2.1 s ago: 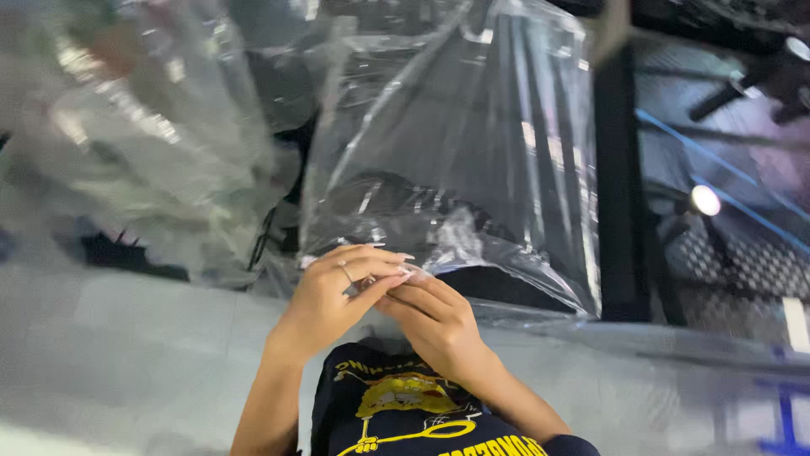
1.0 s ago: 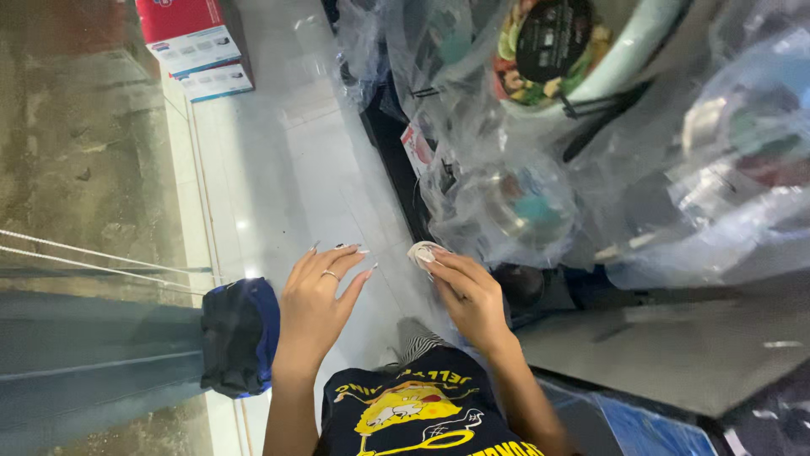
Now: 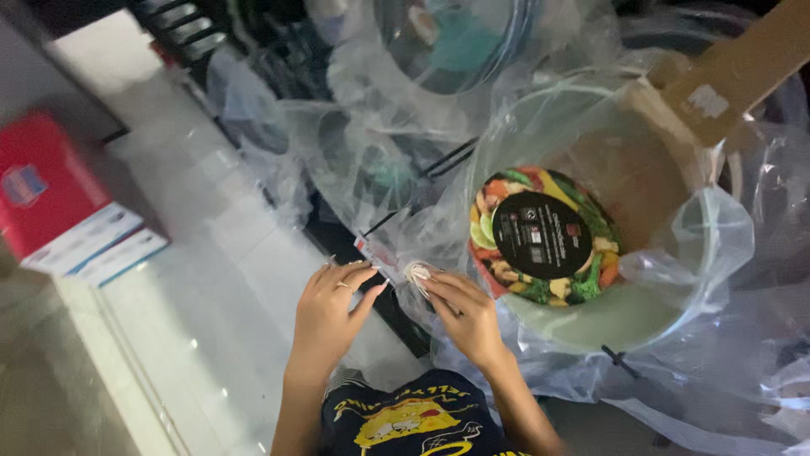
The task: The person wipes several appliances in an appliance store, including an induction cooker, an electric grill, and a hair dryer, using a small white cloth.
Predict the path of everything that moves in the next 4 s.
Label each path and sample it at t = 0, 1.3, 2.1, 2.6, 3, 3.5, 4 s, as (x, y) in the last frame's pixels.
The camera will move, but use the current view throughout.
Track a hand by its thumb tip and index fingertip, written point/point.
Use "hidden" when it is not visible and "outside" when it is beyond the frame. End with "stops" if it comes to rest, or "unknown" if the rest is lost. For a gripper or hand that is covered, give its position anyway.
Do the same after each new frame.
small white cloth: (416, 275) (303, 127) (85, 91) (31, 22) outside outside outside
left hand: (379, 288)/(370, 271) (267, 124)/(264, 112) (35, 102)/(16, 86) outside outside outside outside
right hand: (429, 295)/(427, 278) (309, 146)/(308, 130) (101, 101)/(91, 90) (46, 31)/(34, 18) outside outside outside

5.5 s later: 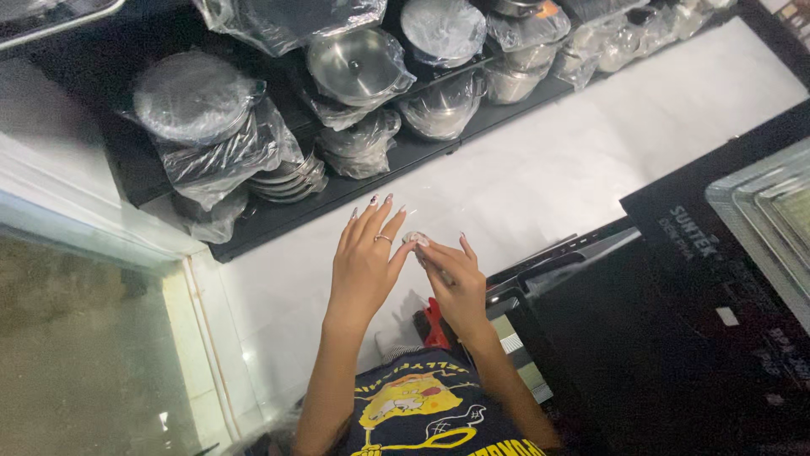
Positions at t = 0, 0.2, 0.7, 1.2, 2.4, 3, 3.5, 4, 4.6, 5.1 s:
small white cloth: (415, 241) (414, 215) (427, 191) (414, 171) (442, 122) (383, 28) (435, 84) (485, 140) (482, 119) (496, 139)
left hand: (412, 244)/(401, 211) (407, 220)/(399, 188) (418, 195)/(415, 164) (396, 172)/(398, 142) (426, 114)/(440, 92) (350, 26)/(357, 5) (408, 61)/(420, 46) (430, 90)/(450, 75) (437, 88)/(454, 74) (457, 106)/(477, 91)
right hand: (426, 262)/(422, 245) (425, 236)/(421, 217) (434, 212)/(434, 191) (418, 193)/(419, 171) (440, 146)/(445, 125) (383, 52)/(384, 31) (427, 104)/(436, 87) (474, 158)/(487, 143) (473, 138)/(484, 122) (484, 158)/(496, 143)

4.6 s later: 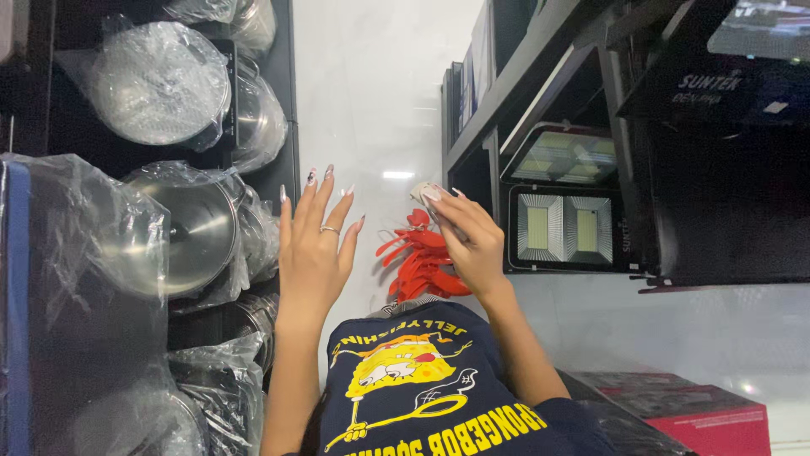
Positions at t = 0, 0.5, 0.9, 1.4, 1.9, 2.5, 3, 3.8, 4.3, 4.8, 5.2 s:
small white cloth: (427, 194) (461, 194) (499, 237) (511, 322) (513, 331) (450, 284) (444, 265) (442, 275) (434, 267) (434, 278) (446, 291)
left hand: (357, 226)/(349, 196) (397, 217)/(394, 184) (418, 243)/(426, 208) (434, 303)/(450, 274) (447, 311)/(465, 283) (415, 277)/(422, 259) (418, 266)/(425, 253) (428, 255)/(431, 241) (430, 256)/(437, 247) (419, 269)/(416, 239) (419, 267)/(417, 241)
right hand: (441, 217)/(436, 197) (474, 220)/(470, 200) (503, 265)/(508, 247) (507, 346)/(516, 336) (510, 354)/(516, 342) (450, 299)/(452, 290) (444, 276)/(445, 269) (450, 258)/(457, 255) (443, 254)/(444, 251) (447, 267)/(444, 265) (449, 281)/(448, 276)

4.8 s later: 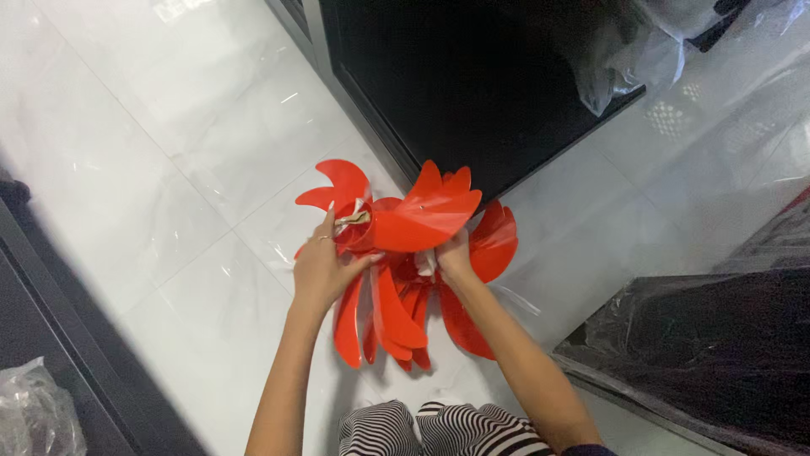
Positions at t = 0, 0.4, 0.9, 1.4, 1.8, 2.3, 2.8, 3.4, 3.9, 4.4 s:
small white cloth: (425, 262) (464, 271) (477, 329) (466, 328) (464, 333) (472, 342) (499, 314) (543, 267) (540, 213) (547, 172)
bunch of red plastic fan blades: (402, 253) (408, 257) (408, 259) (409, 264) (414, 263) (413, 265) (452, 226) (497, 184) (491, 123) (477, 81)
left hand: (380, 262)/(331, 206) (380, 260)/(337, 211) (378, 263)/(335, 213) (380, 270)/(333, 223) (373, 265)/(334, 219) (366, 270)/(317, 209) (404, 228)/(341, 127) (406, 206)/(381, 159) (411, 150)/(385, 104) (429, 91)/(404, 49)
right hand: (434, 226)/(427, 226) (457, 247)/(449, 240) (449, 305)/(460, 285) (454, 302)/(455, 286) (454, 307)/(456, 296) (459, 311)/(456, 296) (503, 289)/(507, 274) (538, 227)/(539, 237) (541, 174)/(549, 184) (550, 137)/(548, 144)

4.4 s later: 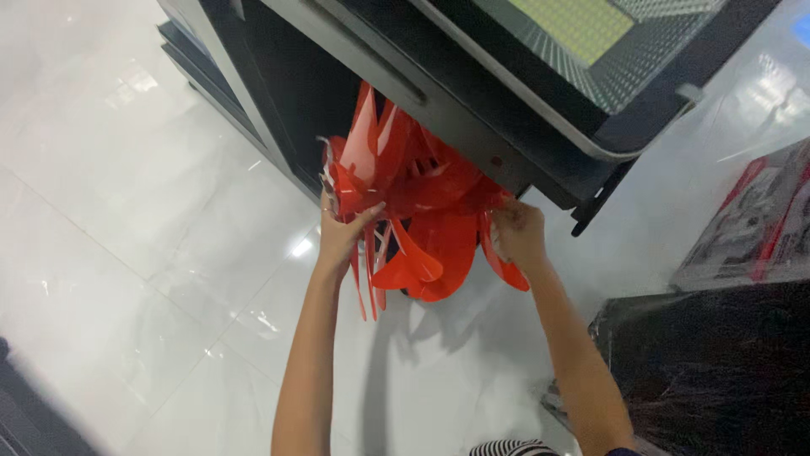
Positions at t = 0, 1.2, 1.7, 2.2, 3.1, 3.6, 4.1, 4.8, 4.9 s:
small white cloth: (499, 243) hidden hidden (476, 263) (211, 433) hidden hidden hidden hidden
bunch of red plastic fan blades: (418, 196) (432, 205) (416, 204) (405, 201) (327, 249) stops
left hand: (378, 209)/(349, 173) (412, 212)/(388, 181) (408, 211)/(376, 191) (400, 233)/(357, 197) outside unknown
right hand: (494, 213)/(494, 219) (475, 228)/(469, 216) (474, 214)/(464, 216) (491, 250)/(487, 239) (190, 432)/(177, 404) unknown

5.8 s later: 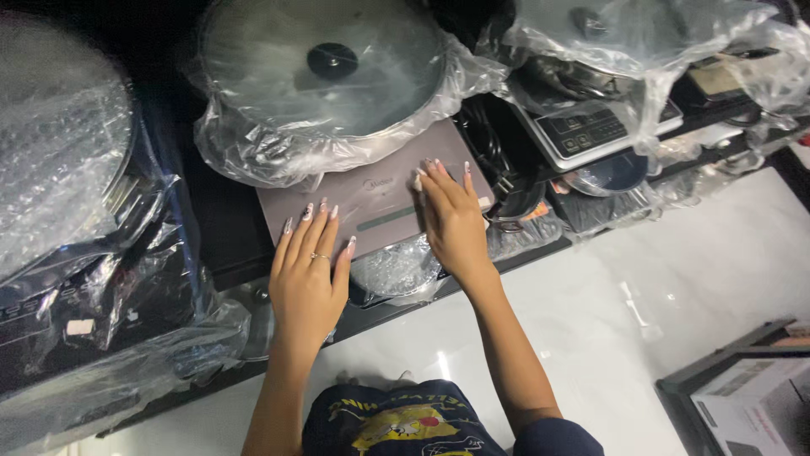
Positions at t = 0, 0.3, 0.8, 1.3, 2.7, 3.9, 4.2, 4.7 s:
small white cloth: (420, 181) (420, 238) (427, 185) (417, 182) (352, 226) (482, 183) (495, 190) (440, 193)
left hand: (349, 248)/(334, 215) (332, 244)/(321, 204) (347, 239)/(336, 207) (343, 241)/(333, 208) (331, 236)/(327, 205) (427, 203)/(415, 185) (447, 189)/(438, 170) (400, 195)/(392, 182)
right hand: (426, 197)/(422, 175) (339, 239)/(341, 197) (457, 204)/(435, 180) (419, 211)/(420, 176) (361, 249)/(364, 233) (486, 200)/(489, 182) (502, 210)/(502, 193) (450, 219)/(442, 202)

